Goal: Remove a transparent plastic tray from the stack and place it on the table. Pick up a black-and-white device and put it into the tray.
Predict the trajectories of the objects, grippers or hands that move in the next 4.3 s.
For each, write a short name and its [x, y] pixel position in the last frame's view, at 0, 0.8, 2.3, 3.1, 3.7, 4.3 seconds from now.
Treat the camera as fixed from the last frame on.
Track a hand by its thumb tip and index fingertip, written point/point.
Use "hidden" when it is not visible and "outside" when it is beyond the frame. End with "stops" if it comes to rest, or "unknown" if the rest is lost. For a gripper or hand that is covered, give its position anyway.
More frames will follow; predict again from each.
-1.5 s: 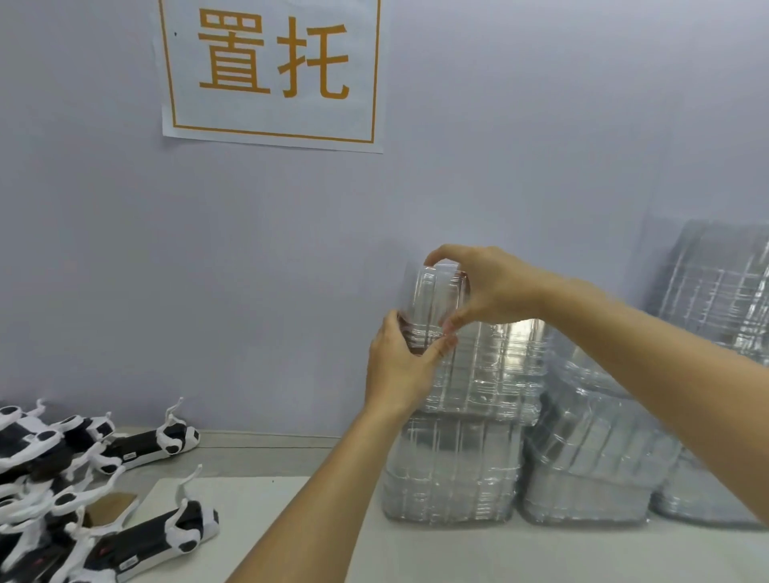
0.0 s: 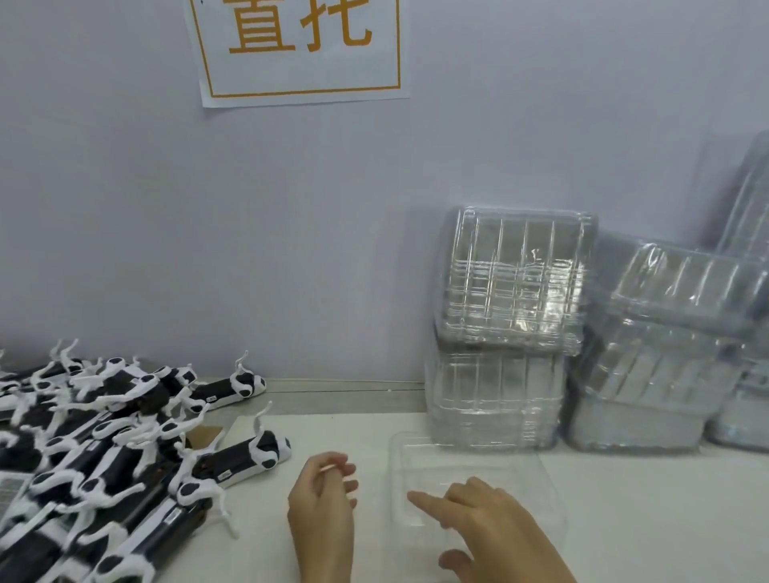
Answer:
clear plastic tray: [471, 505] [444, 514] stops
black-and-white robot dog toy: [238, 459] [238, 459] [460, 398] [443, 390] [450, 450] [451, 480]
left hand: [333, 471]/[350, 457] [384, 468]/[378, 445] [378, 374]/[402, 363] [387, 446]/[373, 400] [379, 457]/[383, 420] [378, 457]/[380, 419]
right hand: [429, 532]/[392, 469] [494, 476]/[486, 440] [451, 415]/[451, 383] [449, 402]/[430, 382] [449, 460]/[428, 444] [449, 480]/[430, 478]

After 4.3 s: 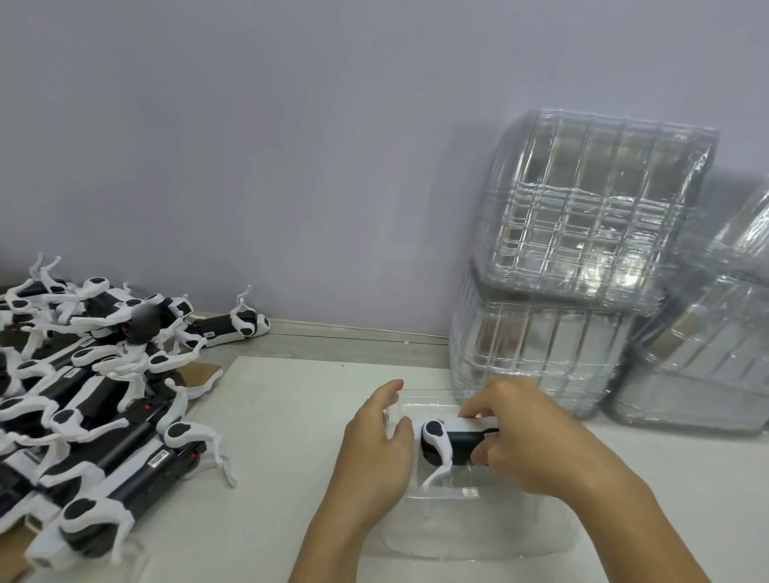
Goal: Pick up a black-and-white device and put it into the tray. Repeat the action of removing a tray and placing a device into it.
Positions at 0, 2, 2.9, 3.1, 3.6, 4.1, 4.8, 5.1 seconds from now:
clear plastic tray: hidden hidden hidden hidden [595, 192] outside [478, 354] [423, 389]

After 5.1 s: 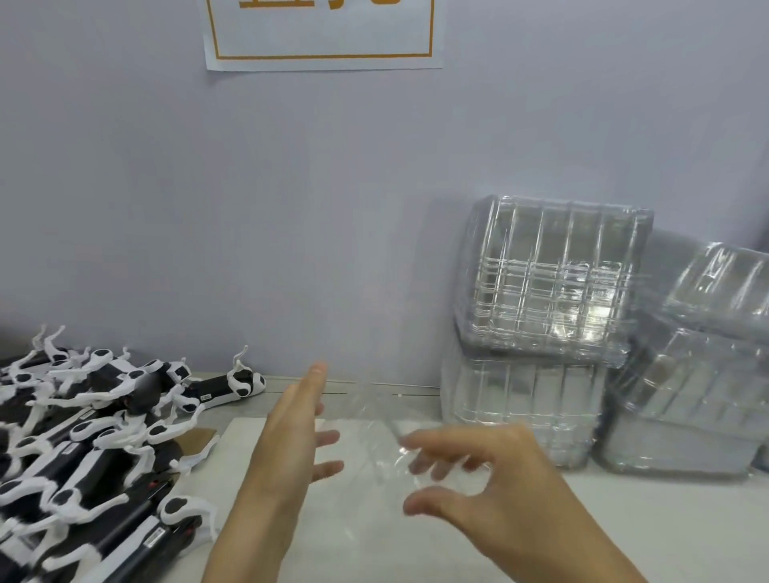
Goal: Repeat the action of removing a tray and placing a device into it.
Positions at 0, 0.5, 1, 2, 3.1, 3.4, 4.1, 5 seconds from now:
clear plastic tray: [402, 469] [435, 515] [446, 534] stops
black-and-white robot dog toy: [150, 545] [150, 545] [150, 545] [280, 516] [421, 406] [459, 433] [427, 465] [436, 504]
left hand: [316, 360]/[331, 370] [383, 457]/[379, 437] [318, 427]/[304, 419] [317, 438]/[326, 412] [401, 402]/[385, 381] [448, 426]/[439, 390] [373, 457]/[383, 430] [371, 456]/[378, 428]
right hand: [393, 510]/[388, 440] [457, 449]/[450, 430] [502, 454]/[470, 435] [431, 441]/[421, 419] [506, 432]/[475, 378] [450, 447]/[432, 399] [436, 467]/[413, 460] [455, 484]/[449, 488]

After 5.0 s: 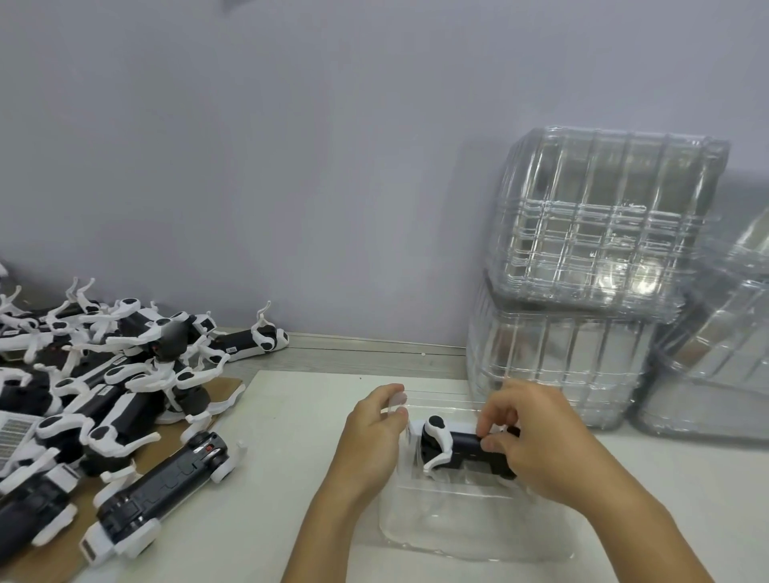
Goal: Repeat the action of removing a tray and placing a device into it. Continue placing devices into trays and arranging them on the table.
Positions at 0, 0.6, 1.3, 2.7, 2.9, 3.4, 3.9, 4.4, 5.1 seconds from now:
clear plastic tray: [478, 483] [480, 480] [468, 475] outside stops
black-and-white robot dog toy: [471, 448] [478, 447] [472, 444] outside stops
left hand: [397, 408]/[404, 381] [456, 424]/[406, 376] [434, 405]/[383, 401] [389, 406]/[404, 413] [348, 417]/[364, 419] [360, 419]/[373, 427] [361, 419]/[374, 427] [360, 416]/[374, 426] [589, 192]/[489, 173]
right hand: [483, 437]/[478, 440] [517, 453]/[535, 418] [506, 398]/[525, 370] [449, 343]/[435, 321] [497, 322]/[485, 304] [530, 163]/[548, 137] [547, 145]/[552, 127] [554, 138]/[558, 112] [571, 166]/[578, 142]

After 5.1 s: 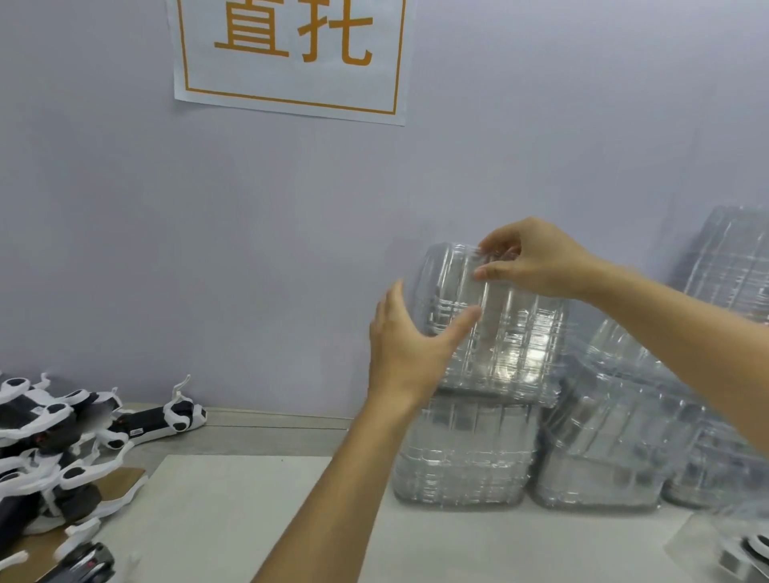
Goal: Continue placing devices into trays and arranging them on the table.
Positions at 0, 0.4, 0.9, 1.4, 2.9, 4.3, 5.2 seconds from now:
clear plastic tray: [495, 319] [498, 320] [501, 319] [498, 320] [362, 422] [317, 465] [317, 526]
left hand: [477, 309]/[406, 277] [491, 283]/[420, 262] [464, 300]/[443, 305] [461, 304]/[418, 292] [352, 408]/[363, 413] [234, 471]/[243, 474] [259, 487]/[244, 462]
right hand: [469, 277]/[475, 257] [466, 266]/[468, 250] [471, 257]/[470, 250] [463, 277]/[467, 263] [397, 405]/[389, 397] [361, 460]/[366, 437] [393, 470]/[389, 445]

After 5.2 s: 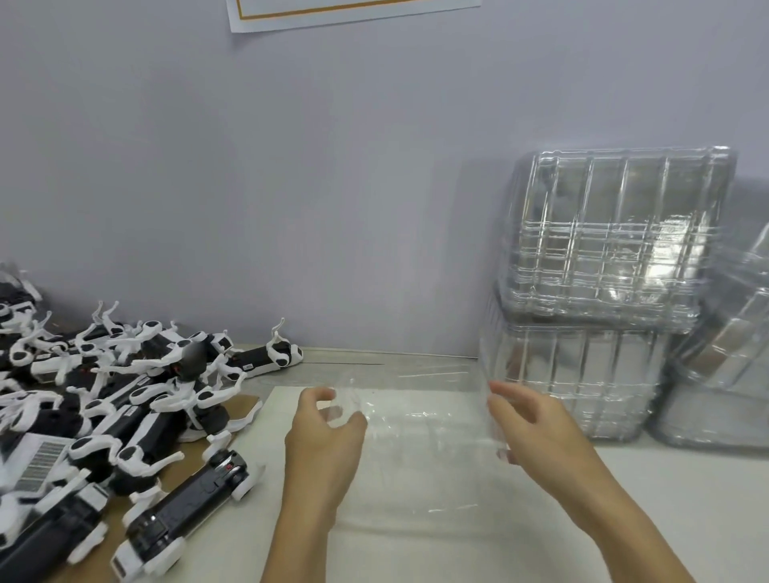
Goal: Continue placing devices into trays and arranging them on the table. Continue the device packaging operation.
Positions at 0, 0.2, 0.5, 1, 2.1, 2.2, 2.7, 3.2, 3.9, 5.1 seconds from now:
clear plastic tray: [415, 447] [430, 468] [425, 493] [425, 493] [425, 493] [425, 493] [425, 493] [425, 493] [425, 493] [435, 485]
black-and-white robot dog toy: [186, 508] [186, 508] [186, 508] [168, 514] [438, 382] [463, 376] [493, 365] [413, 391] [375, 398] [410, 454]
left hand: [356, 411]/[340, 388] [381, 437]/[354, 403] [332, 394]/[311, 401] [262, 463]/[237, 422] [447, 353]/[477, 343] [476, 371]/[508, 365] [395, 344]/[398, 315] [372, 350]/[379, 326] [352, 423]/[357, 391] [363, 423]/[369, 392]
right hand: [489, 398]/[482, 375] [506, 429]/[492, 404] [522, 449]/[510, 422] [510, 423]/[503, 397] [465, 341]/[415, 375] [490, 339]/[449, 357] [515, 354]/[492, 365] [454, 374]/[430, 371] [412, 408]/[398, 387] [427, 459]/[414, 412]

